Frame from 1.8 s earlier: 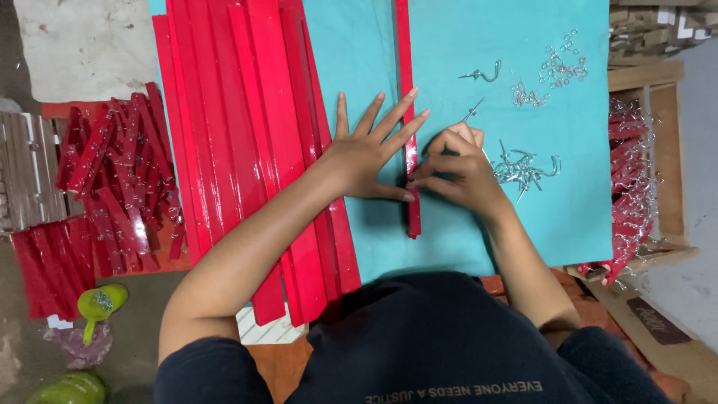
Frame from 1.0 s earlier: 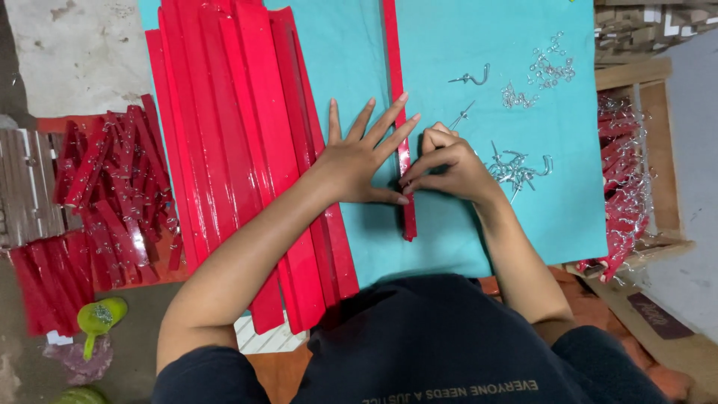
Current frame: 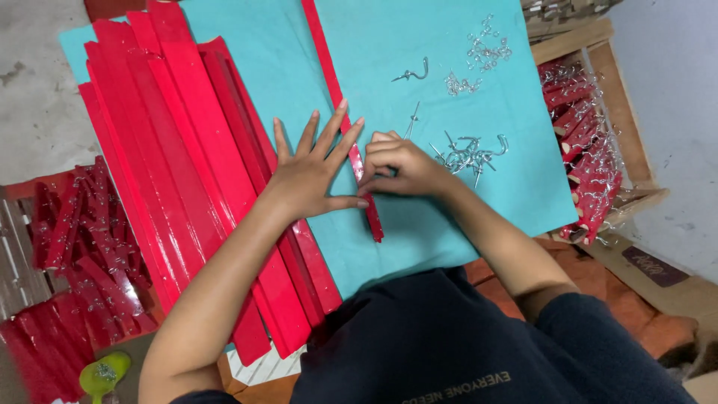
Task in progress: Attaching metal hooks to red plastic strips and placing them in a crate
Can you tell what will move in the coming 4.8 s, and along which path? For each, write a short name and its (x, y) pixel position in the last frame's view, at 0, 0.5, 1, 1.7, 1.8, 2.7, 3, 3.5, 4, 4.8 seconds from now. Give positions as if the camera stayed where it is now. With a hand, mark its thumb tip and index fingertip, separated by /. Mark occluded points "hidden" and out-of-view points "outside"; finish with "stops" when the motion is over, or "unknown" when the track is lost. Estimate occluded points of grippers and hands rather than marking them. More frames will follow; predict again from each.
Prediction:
small metal screw eye: (361, 187) (359, 187) hidden hidden hidden hidden (338, 192) (338, 192) (338, 192) hidden
metal screw hook: hidden hidden hidden hidden hidden (465, 158) (384, 210) (383, 219) (375, 219) (374, 222)
left hand: (365, 207)/(362, 121) (364, 207)/(363, 121) (363, 206)/(364, 121) (357, 204)/(363, 121) (362, 207)/(362, 121) (350, 212)/(344, 129) (359, 220)/(353, 134) (359, 220)/(355, 136) (357, 221)/(352, 134) (382, 204)/(382, 148)
right hand: (357, 195)/(365, 186) (357, 182)/(376, 182) (363, 191)/(374, 187) (364, 184)/(372, 195) (361, 185)/(376, 197) (465, 157)/(485, 158) (399, 202)/(386, 206) (398, 226)/(379, 217) (374, 236)/(369, 209) (440, 153)/(431, 160)

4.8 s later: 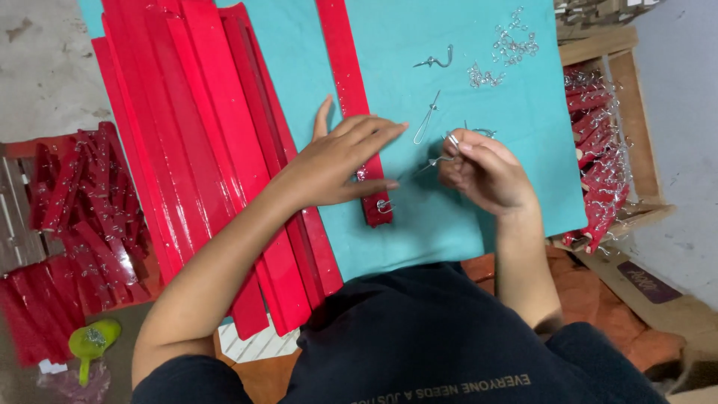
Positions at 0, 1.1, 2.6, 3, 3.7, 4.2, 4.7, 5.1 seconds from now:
metal screw hook: (442, 155) (379, 137) (351, 136) (364, 143) stops
metal screw hook: hidden hidden hidden hidden (471, 136) (398, 83) (359, 60) (351, 62)
left hand: (397, 189)/(402, 132) (361, 176)/(361, 104) (363, 176)/(355, 101) (362, 173)/(359, 102) (359, 193)/(356, 111) (364, 185)/(357, 102) stops
right hand: (460, 143)/(450, 149) (374, 139)/(385, 139) (361, 158)/(360, 150) (378, 156)/(371, 131) (469, 135)/(468, 133) (391, 89)/(401, 87) (370, 54)/(355, 52) (358, 54)/(343, 53)

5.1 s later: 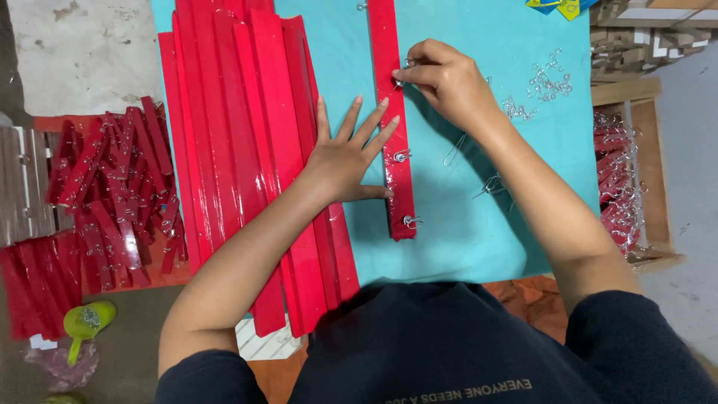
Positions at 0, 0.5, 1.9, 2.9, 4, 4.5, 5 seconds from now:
long red plastic strip: (388, 88) (388, 89) (394, 102) (396, 130) stops
metal screw hook: (399, 81) (399, 83) (397, 94) (400, 130) stops
metal screw hook: hidden hidden hidden (528, 159) (400, 52) stops
left hand: (392, 197)/(398, 119) (392, 197)/(398, 119) (394, 192)/(382, 100) (396, 194)/(395, 110) (395, 194)/(400, 119) stops
right hand: (406, 74)/(393, 72) (406, 77)/(393, 76) (395, 102)/(407, 103) (522, 164)/(523, 154) (402, 39)/(400, 36) stops

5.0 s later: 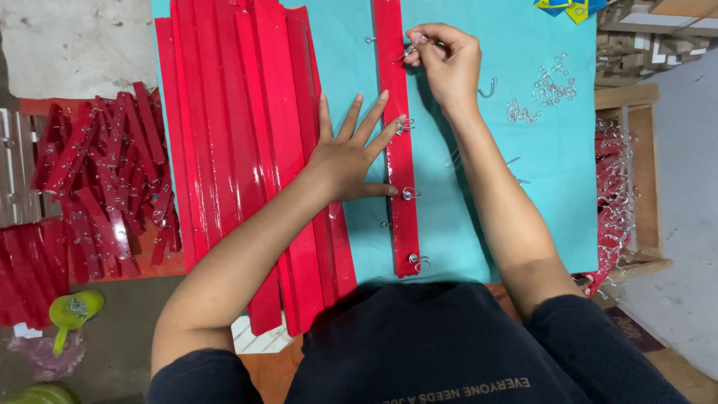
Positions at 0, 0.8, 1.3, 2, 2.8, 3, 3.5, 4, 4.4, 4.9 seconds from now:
long red plastic strip: (396, 127) (398, 128) (398, 126) (400, 138) stops
metal screw hook: (411, 49) (396, 49) (399, 62) stops
metal screw hook: hidden hidden hidden (509, 139) (430, 20) (411, 7) outside outside outside outside
left hand: (397, 193)/(403, 117) (397, 194)/(403, 117) (397, 194)/(403, 119) (392, 202)/(400, 135) (390, 199)/(407, 131) stops
right hand: (414, 34)/(408, 32) (403, 46)/(386, 48) (487, 114)/(493, 121) (505, 141)/(509, 140) (424, 5)/(432, 11) outside outside outside outside outside/(409, 9)

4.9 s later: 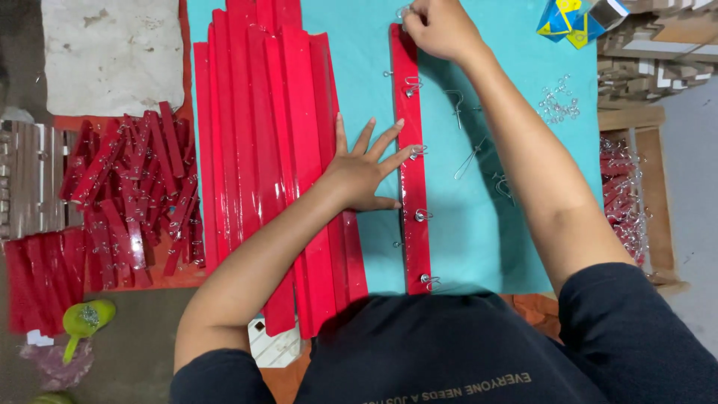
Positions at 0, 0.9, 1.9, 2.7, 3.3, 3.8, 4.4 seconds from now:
long red plastic strip: (411, 153) (409, 155) (406, 151) (412, 143) (490, 127) (673, 172) (717, 141)
metal screw hook: (403, 17) (402, 32) (400, 10) (400, 10) (400, 10) hidden hidden
left hand: (399, 210)/(418, 147) (398, 210)/(417, 148) (422, 148)/(402, 111) (417, 136)/(407, 94) (497, 128)/(474, 78) outside outside/(691, 143)
right hand: (405, 13)/(421, 35) (404, 30)/(413, 39) unknown

